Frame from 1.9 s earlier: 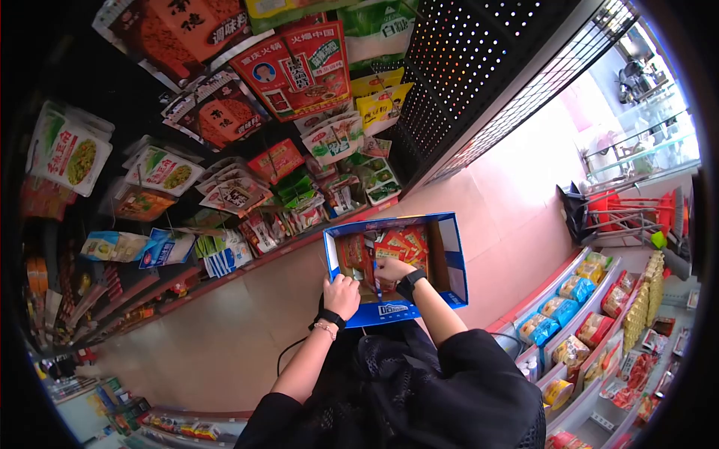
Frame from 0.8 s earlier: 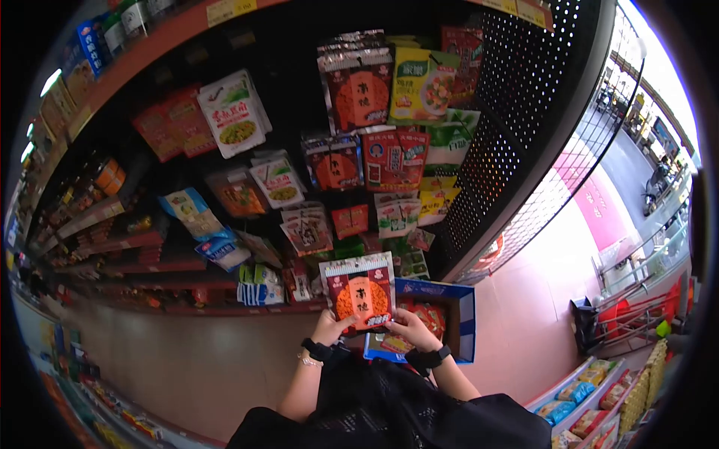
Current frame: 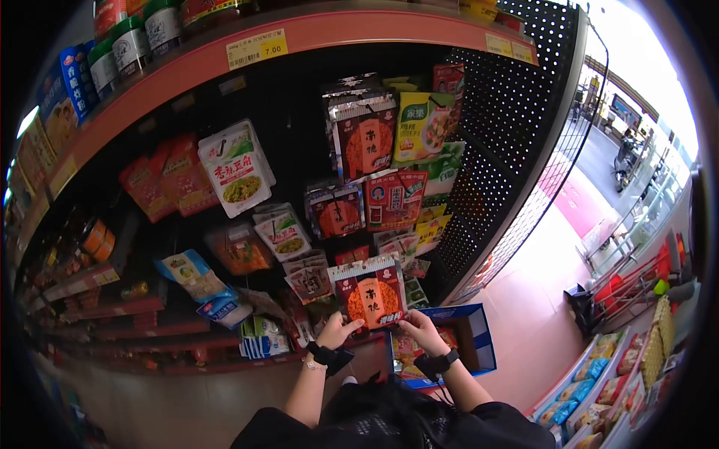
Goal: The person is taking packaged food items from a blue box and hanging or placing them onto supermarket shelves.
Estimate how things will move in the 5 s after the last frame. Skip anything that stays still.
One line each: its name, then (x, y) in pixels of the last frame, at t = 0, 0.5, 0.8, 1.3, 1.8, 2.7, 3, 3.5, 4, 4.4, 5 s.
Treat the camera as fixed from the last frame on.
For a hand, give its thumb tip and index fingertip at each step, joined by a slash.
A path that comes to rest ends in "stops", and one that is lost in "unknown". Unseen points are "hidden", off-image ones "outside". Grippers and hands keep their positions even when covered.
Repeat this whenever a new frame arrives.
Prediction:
blue cardboard box: (445, 343) (445, 343) (445, 343) (445, 343) (445, 343) (437, 347) (436, 347) (431, 347) (435, 351) stops
dark red seasoning packet: (370, 294) (348, 254) (346, 250) (343, 228) (338, 221) (338, 215) stops
left hand: (362, 317)/(359, 313) (343, 276)/(343, 265) (341, 273)/(341, 264) (337, 250)/(335, 243) (333, 241)/(329, 241) (399, 357)/(402, 345) (400, 358)/(402, 345) (406, 371)/(404, 361) (414, 370)/(410, 359) (416, 370)/(411, 359) (411, 367)/(410, 349)
right hand: (400, 318)/(400, 313) (382, 288)/(386, 259) (381, 282)/(384, 256) (373, 262)/(379, 239) (451, 334)/(448, 331) (451, 377)/(453, 376) (459, 369)/(459, 371) (468, 325)/(461, 326) (434, 341)/(440, 340) (422, 345)/(433, 340) (414, 357)/(411, 354)

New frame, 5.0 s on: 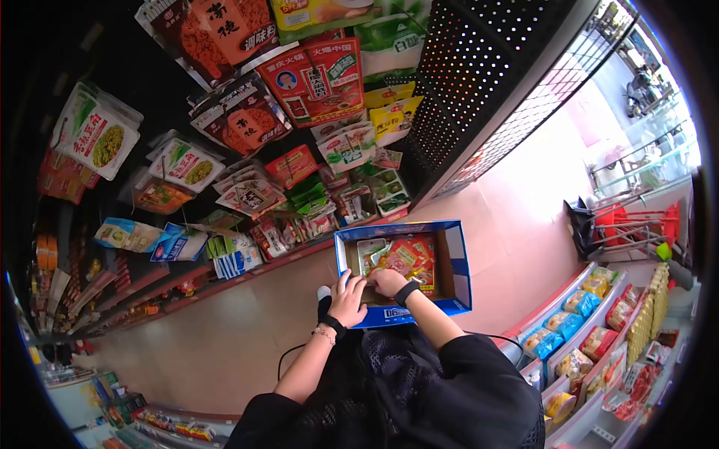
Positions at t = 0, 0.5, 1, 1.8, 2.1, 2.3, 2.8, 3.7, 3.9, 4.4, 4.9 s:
red and yellow pickle packet: (395, 264) (399, 278) (331, 272) (262, 318) (232, 330) (235, 334) (238, 331) (300, 293) (289, 275) (266, 223) (280, 196)
red and yellow pickle packet: (393, 267) (380, 291) (347, 288) (307, 315) (282, 327) (285, 332) (285, 329) (343, 301) (333, 292) (325, 250) (311, 240)
left hand: (364, 302)/(363, 280) (372, 286)/(366, 246) (337, 291)/(337, 275) (296, 325)/(290, 307) (277, 334)/(274, 316) (273, 339)/(271, 322) (272, 331)/(274, 321) (332, 294)/(332, 281) (304, 273)/(312, 265) (272, 213)/(277, 210) (284, 194)/(288, 192)
right hand: (374, 283)/(371, 277) (412, 277)/(419, 279) (358, 305)/(359, 288) (314, 331)/(317, 324) (300, 338)/(303, 332) (302, 342)/(305, 339) (297, 336)/(300, 332) (363, 301)/(364, 293) (342, 296)/(345, 289) (328, 247)/(325, 243) (316, 241)/(314, 234)

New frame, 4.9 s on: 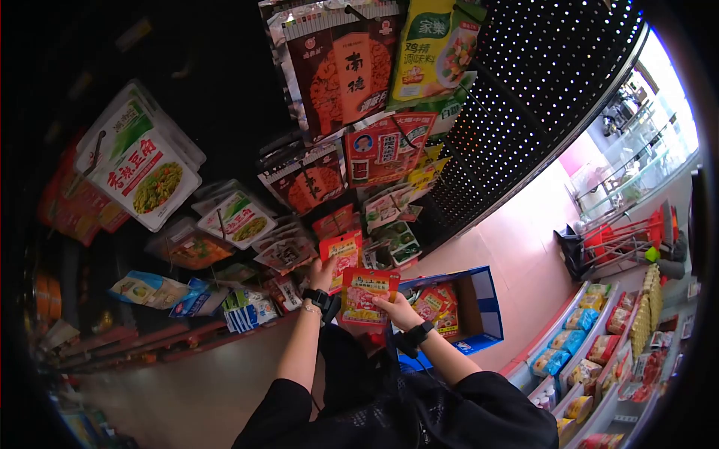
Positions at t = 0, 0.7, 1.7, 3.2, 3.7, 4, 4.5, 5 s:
red and yellow pickle packet: (342, 257) (332, 220) (330, 214) (330, 214) hidden hidden hidden hidden
red and yellow pickle packet: (368, 297) (382, 293) (374, 335) (344, 253) (333, 223) (331, 215) stops
left hand: (332, 253)/(334, 250) (319, 212)/(319, 213) (358, 316)/(359, 306) (340, 238)/(334, 239) (330, 213)/(320, 214) (328, 233)/(328, 236) (417, 338)/(414, 319) (423, 350)/(418, 337)
right hand: (375, 298)/(369, 292) (388, 298)/(385, 292) (380, 326)/(375, 322) (390, 325)/(381, 319) (406, 321)/(399, 318) (451, 321)/(445, 317) (449, 293)/(450, 292) (432, 301)/(436, 282)

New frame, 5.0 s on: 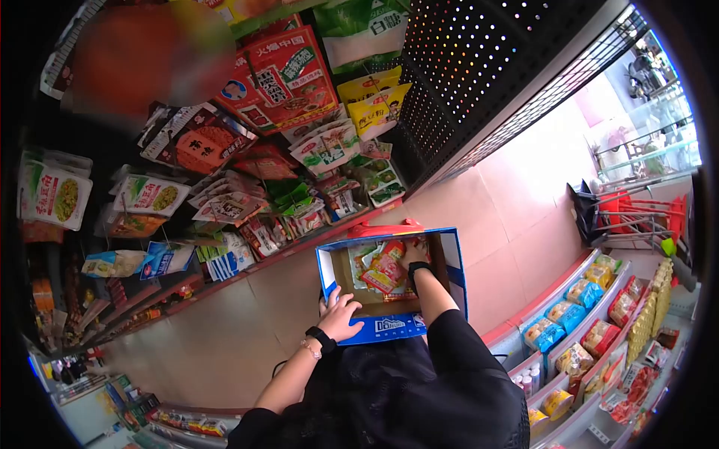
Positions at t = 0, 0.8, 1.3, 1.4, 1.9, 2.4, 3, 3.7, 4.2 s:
red and yellow pickle packet: hidden (380, 284) (342, 379) (342, 377) (208, 407) (164, 427) (135, 419) (56, 354) hidden
red and yellow pickle packet: hidden (378, 284) (366, 335) (367, 334) (266, 357) (213, 400) (176, 401) (114, 317) (103, 302)
left hand: (362, 322)/(358, 306) (361, 320)/(356, 301) (369, 323)/(360, 297) (366, 328)/(361, 315) (270, 370)/(261, 353) (219, 410)/(202, 390) (179, 411)/(173, 399) (95, 336)/(93, 325) (54, 309)/(52, 298)
right hand: (397, 257)/(405, 234) (386, 266)/(388, 267) (384, 320)/(375, 315) (378, 331)/(369, 325) (319, 373)/(311, 338) (224, 414)/(227, 400) (187, 411)/(191, 401) (120, 333)/(122, 322) (108, 319)/(108, 306)

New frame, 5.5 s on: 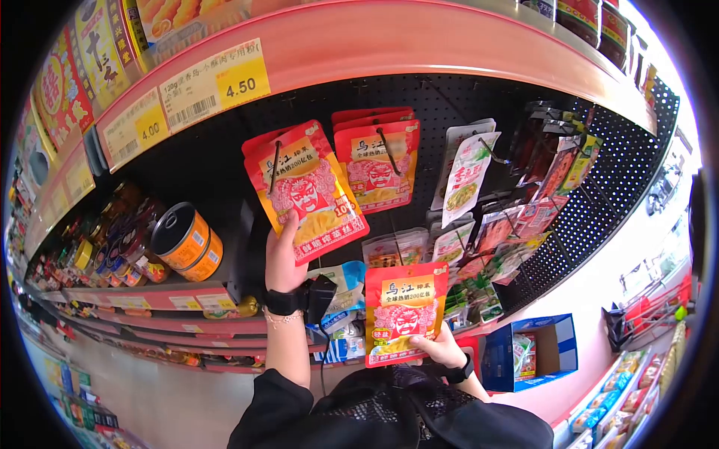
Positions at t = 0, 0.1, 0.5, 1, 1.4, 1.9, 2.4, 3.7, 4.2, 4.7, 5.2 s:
red and yellow pickle packet: (307, 193) (307, 191) (290, 185) (282, 183) (282, 183) (282, 183) (282, 183) hidden hidden hidden hidden
red and yellow pickle packet: (404, 314) (407, 314) (406, 313) (378, 284) (314, 262) (295, 252) (293, 217) (306, 203) stops
left hand: (289, 210)/(299, 197) (290, 211)/(304, 200) (299, 242)/(295, 222) (354, 310)/(335, 269) (322, 318)/(292, 283) (307, 308)/(272, 270) (314, 310)/(277, 272) (437, 362)/(438, 358) (510, 403)/(513, 399) (552, 400)/(552, 398) (518, 351)/(525, 335)
right hand: (412, 335)/(407, 323) (413, 334)/(408, 322) (413, 332)/(408, 320) (391, 310)/(384, 295) (340, 295)/(332, 278) (319, 280)/(315, 271) (314, 238)/(308, 241) (447, 370)/(450, 365) (516, 410)/(518, 406) (557, 419)/(553, 418) (568, 360)/(567, 358)

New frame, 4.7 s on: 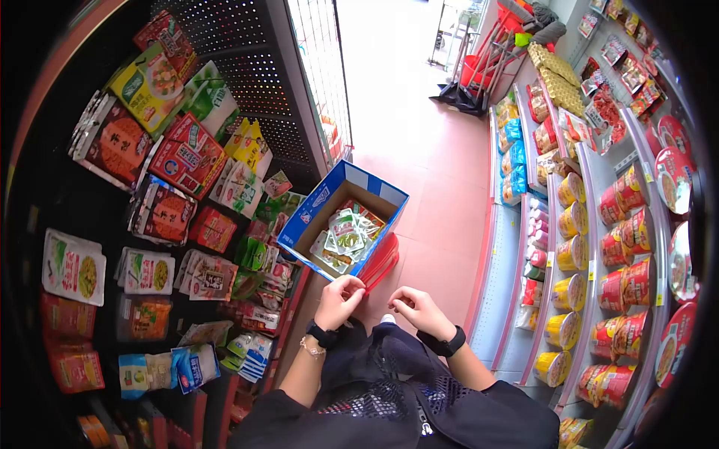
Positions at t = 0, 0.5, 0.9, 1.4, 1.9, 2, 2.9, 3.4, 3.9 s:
blue cardboard box: (343, 222) (344, 224) (344, 222) (339, 221) (339, 220) (340, 220) (332, 210) (324, 224) (324, 224)
bunch of white and green pickled bean packets: (347, 238) (347, 238) (339, 236) (341, 237) (344, 239) (344, 239) (348, 199) (341, 168) (320, 190)
left hand: (362, 289)/(361, 286) (307, 256)/(297, 238) (315, 253)/(295, 230) (312, 254)/(294, 230) (312, 255)/(295, 232) (312, 255)/(296, 232) (311, 205)/(293, 202) (328, 192)/(324, 184) (328, 212)/(321, 201)
right hand: (394, 299)/(392, 299) (363, 215)/(363, 212) (344, 217)/(349, 223) (337, 229)/(366, 222) (336, 231)/(355, 228) (336, 231)/(353, 228) (349, 194)/(343, 191) (348, 162)/(340, 155) (332, 181)/(323, 169)

